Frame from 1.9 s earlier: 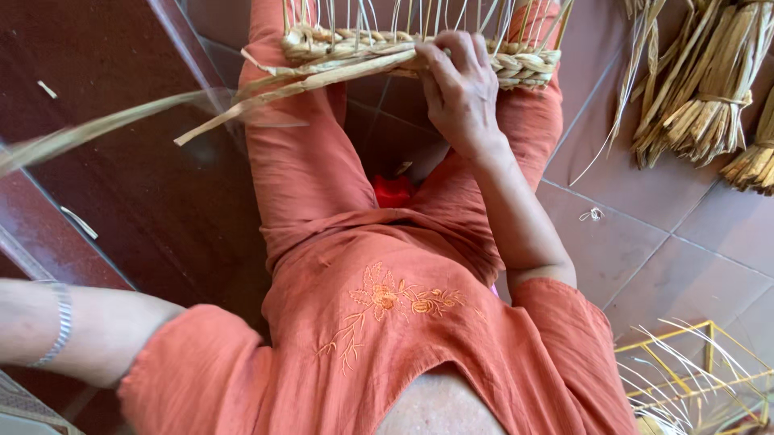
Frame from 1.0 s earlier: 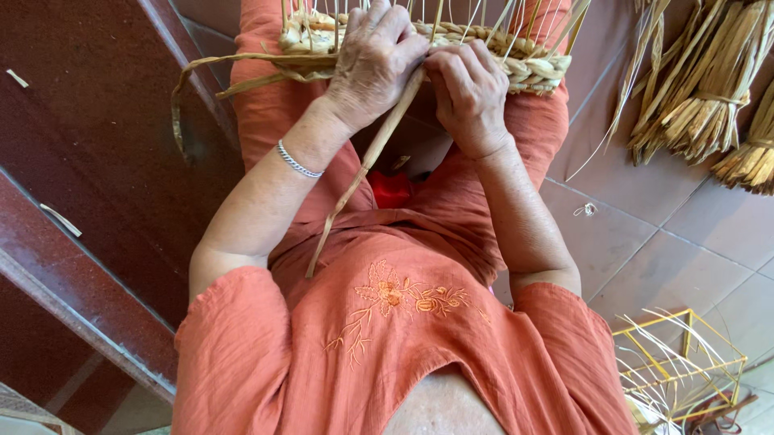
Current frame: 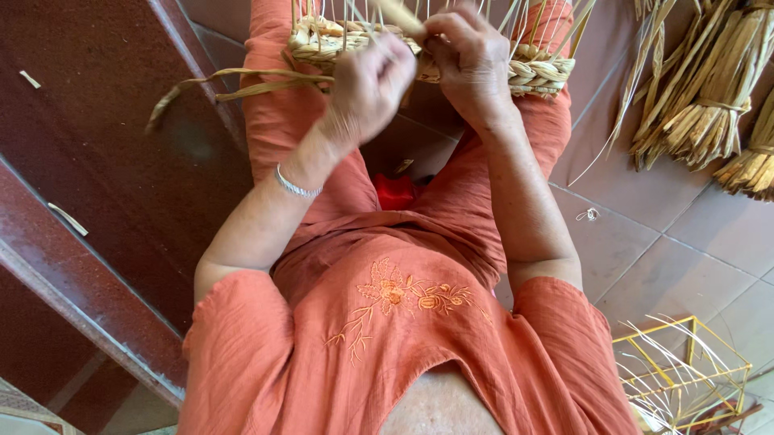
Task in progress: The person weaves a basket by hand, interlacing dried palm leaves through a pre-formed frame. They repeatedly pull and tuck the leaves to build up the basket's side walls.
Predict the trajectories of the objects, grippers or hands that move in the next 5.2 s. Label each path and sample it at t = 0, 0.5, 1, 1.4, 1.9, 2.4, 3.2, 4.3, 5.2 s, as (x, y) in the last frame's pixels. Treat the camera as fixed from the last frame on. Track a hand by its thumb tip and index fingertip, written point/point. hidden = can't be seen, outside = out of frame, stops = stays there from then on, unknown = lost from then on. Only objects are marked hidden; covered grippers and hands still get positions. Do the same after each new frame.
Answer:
dried palm leaf weaving strand: (397, 12) (306, 44) (304, 39) (274, 36) (363, 8) (352, 20) (379, 39) (301, 56) (368, 14)
left hand: (408, 59)/(405, 61) (352, 55)/(345, 51) (373, 75)/(372, 64) (363, 38)/(368, 31) (377, 40)/(377, 33) (336, 34)/(361, 59) (352, 41)/(360, 11) (289, 54)/(273, 50) (356, 100)/(361, 83)
right hand: (431, 36)/(429, 28) (418, 38)/(424, 40) (406, 27)/(402, 24) (410, 64)/(401, 43) (410, 49)/(415, 39) (402, 44)/(411, 30) (388, 42)/(401, 53) (385, 26)/(401, 37) (393, 39)/(398, 31)

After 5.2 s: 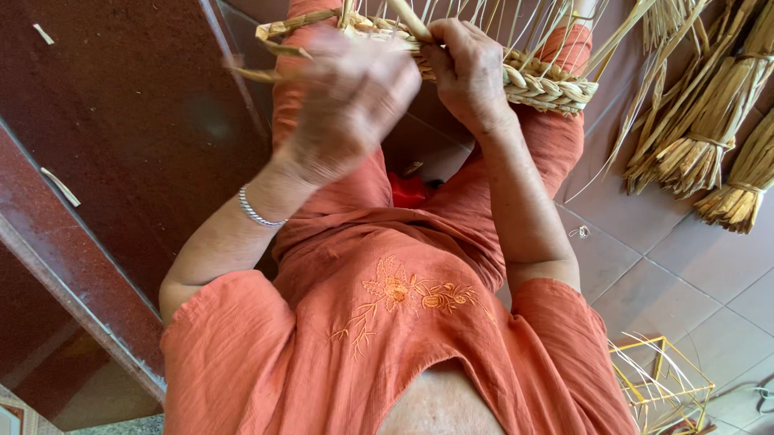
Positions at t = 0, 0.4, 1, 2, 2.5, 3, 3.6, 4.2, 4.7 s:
dried palm leaf weaving strand: (405, 14) outside (429, 12) (456, 17) (395, 20) (390, 41) (337, 86) (330, 34) (320, 14)
left hand: (390, 95)/(400, 78) (392, 57)/(400, 10) (423, 14)/(416, 0) (426, 3)/(416, 17) (405, 102)/(414, 104) (379, 23)/(388, 10) (320, 83)/(320, 81) (351, 47)/(357, 34) (406, 66)/(409, 65)
right hand: (425, 42)/(431, 35) (427, 29)/(433, 23) (427, 40)/(434, 32) (432, 42)/(433, 39) (419, 43)/(427, 31) (415, 45)/(423, 47) (413, 28)/(426, 34) (409, 37)/(411, 20) (419, 32)/(421, 23)

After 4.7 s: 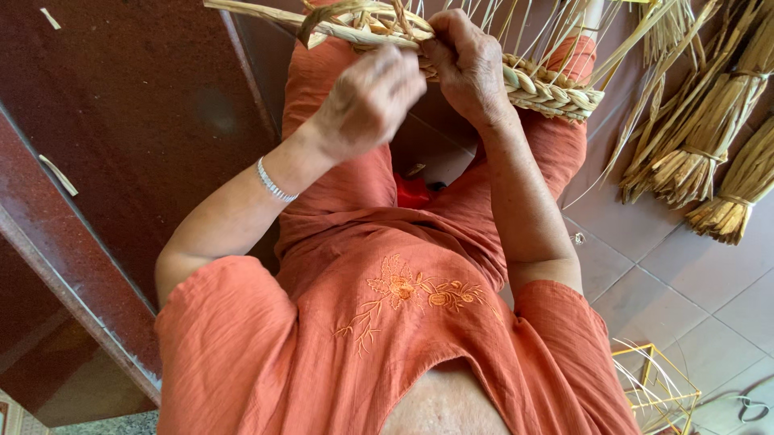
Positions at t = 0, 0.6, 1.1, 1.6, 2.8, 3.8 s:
dried palm leaf weaving strand: (333, 14) (350, 34) (350, 53) (355, 30) (363, 76) (371, 61)
left hand: (416, 70)/(419, 69) (382, 5)/(385, 3) (393, 72)/(389, 63) (343, 40)/outside (328, 36)/(332, 24) (350, 56)/(358, 8)
right hand: (429, 37)/(432, 28) (423, 34)/(419, 25) (427, 30)/(423, 24) (411, 32)/(416, 31) (417, 15)/(442, 9) (419, 5)/outside

